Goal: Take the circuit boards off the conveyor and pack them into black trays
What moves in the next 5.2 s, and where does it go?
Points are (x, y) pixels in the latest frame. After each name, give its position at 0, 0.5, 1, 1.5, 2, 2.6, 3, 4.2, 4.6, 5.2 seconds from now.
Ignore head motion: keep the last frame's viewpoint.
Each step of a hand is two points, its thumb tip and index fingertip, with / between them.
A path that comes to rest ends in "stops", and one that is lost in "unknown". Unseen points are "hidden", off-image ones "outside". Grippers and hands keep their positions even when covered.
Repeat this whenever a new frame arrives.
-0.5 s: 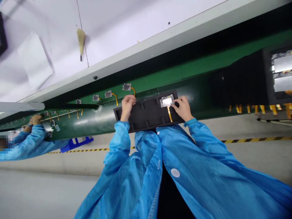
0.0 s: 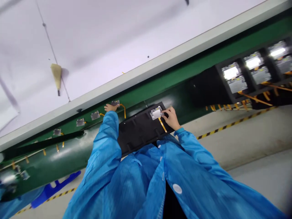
circuit board with orange ribbon: (115, 103) (114, 102) (141, 121) (154, 133) (161, 127) (162, 124) stops
circuit board with orange ribbon: (95, 116) (95, 116) (95, 116) (95, 116) (95, 116) (95, 116) (95, 116) (114, 106) (127, 129) (138, 133)
left hand: (119, 105)/(111, 105) (115, 103)/(112, 103) (141, 124)/(136, 124) (157, 138)/(148, 140) (165, 128)/(160, 126) (166, 127)/(163, 124) (163, 140)/(160, 137) (114, 107)/(106, 108) (125, 134)/(122, 133) (138, 138)/(136, 133)
right hand: (162, 115)/(160, 113) (162, 118)/(164, 112) (164, 118)/(165, 113) (162, 133)/(161, 131) (168, 128)/(169, 128) (168, 126)/(161, 121) (169, 124)/(162, 120) (160, 130)/(158, 127) (131, 132)/(132, 127) (139, 135)/(144, 133)

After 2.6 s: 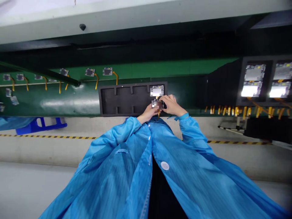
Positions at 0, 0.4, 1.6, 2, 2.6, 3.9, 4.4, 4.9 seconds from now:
circuit board with orange ribbon: (108, 71) (108, 71) (116, 69) (117, 89) (129, 98) (140, 92) stops
circuit board with orange ribbon: (90, 72) (90, 72) (90, 72) (90, 72) (90, 72) (90, 72) (103, 68) (104, 67)
left hand: (161, 107)/(158, 104) (152, 114)/(151, 112) (118, 70)/(110, 66) (120, 92)/(116, 92) (130, 101)/(130, 98) (95, 74)/(93, 73) (111, 75)/(103, 70) (109, 69)/(105, 68)
right hand: (162, 109)/(158, 102) (164, 107)/(159, 102) (154, 105)/(153, 103) (126, 92)/(128, 90) (132, 99)/(137, 102) (149, 98)/(150, 97) (148, 99)/(149, 97) (147, 97)/(147, 95)

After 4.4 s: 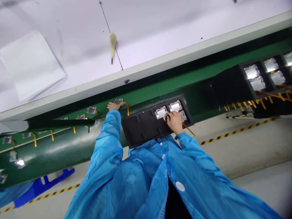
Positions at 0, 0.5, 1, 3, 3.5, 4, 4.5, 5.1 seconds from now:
circuit board with orange ribbon: (119, 102) (121, 101) (146, 123) (165, 123) stops
circuit board with orange ribbon: (92, 110) (92, 110) (92, 110) (92, 110) (103, 107) (102, 109) (139, 132) (144, 123)
left hand: (122, 104)/(113, 103) (120, 101)/(117, 100) (146, 125)/(140, 127) (108, 115)/(105, 113) (113, 106)/(105, 105) (109, 106)/(106, 108) (151, 130)/(146, 131) (150, 121)/(147, 120)
right hand: (168, 116)/(167, 114) (169, 115)/(167, 113) (156, 121)/(156, 119) (174, 121)/(174, 122) (178, 131)/(177, 132) (171, 124)/(170, 125) (153, 125)/(153, 124) (151, 119)/(154, 121)

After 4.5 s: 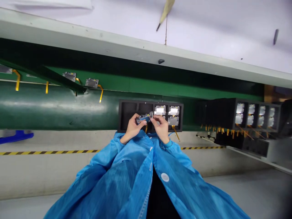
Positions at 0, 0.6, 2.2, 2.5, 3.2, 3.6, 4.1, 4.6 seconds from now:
circuit board with orange ribbon: (144, 119) (145, 112) (146, 108) stops
circuit board with orange ribbon: (92, 83) (92, 83) (105, 81) (109, 86) (124, 104) (138, 114) (140, 119) (148, 126)
left hand: (148, 121)/(141, 121) (147, 112)/(144, 111) (108, 87)/(101, 80) unknown
right hand: (151, 117)/(151, 117) (149, 112)/(150, 114) (153, 124)/(150, 125) (146, 125)/(143, 124) (142, 123)/(139, 118) (143, 121)/(141, 117) (151, 121)/(149, 119) (151, 126)/(152, 128)

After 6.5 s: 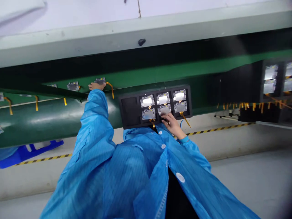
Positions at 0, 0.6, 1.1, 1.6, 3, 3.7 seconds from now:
circuit board with orange ribbon: (100, 82) (104, 82) (139, 110) (138, 118) (130, 105) (130, 105)
left hand: (107, 84)/(97, 81) (106, 82)/(99, 81) (138, 112)/(132, 111) (140, 120)/(136, 119) (122, 107)/(118, 100) (106, 90)/(101, 87)
right hand: (162, 120)/(159, 118) (159, 115)/(155, 114) (146, 110)/(145, 107) (142, 116)/(145, 118) (185, 105)/(186, 104) (189, 107)/(190, 106)

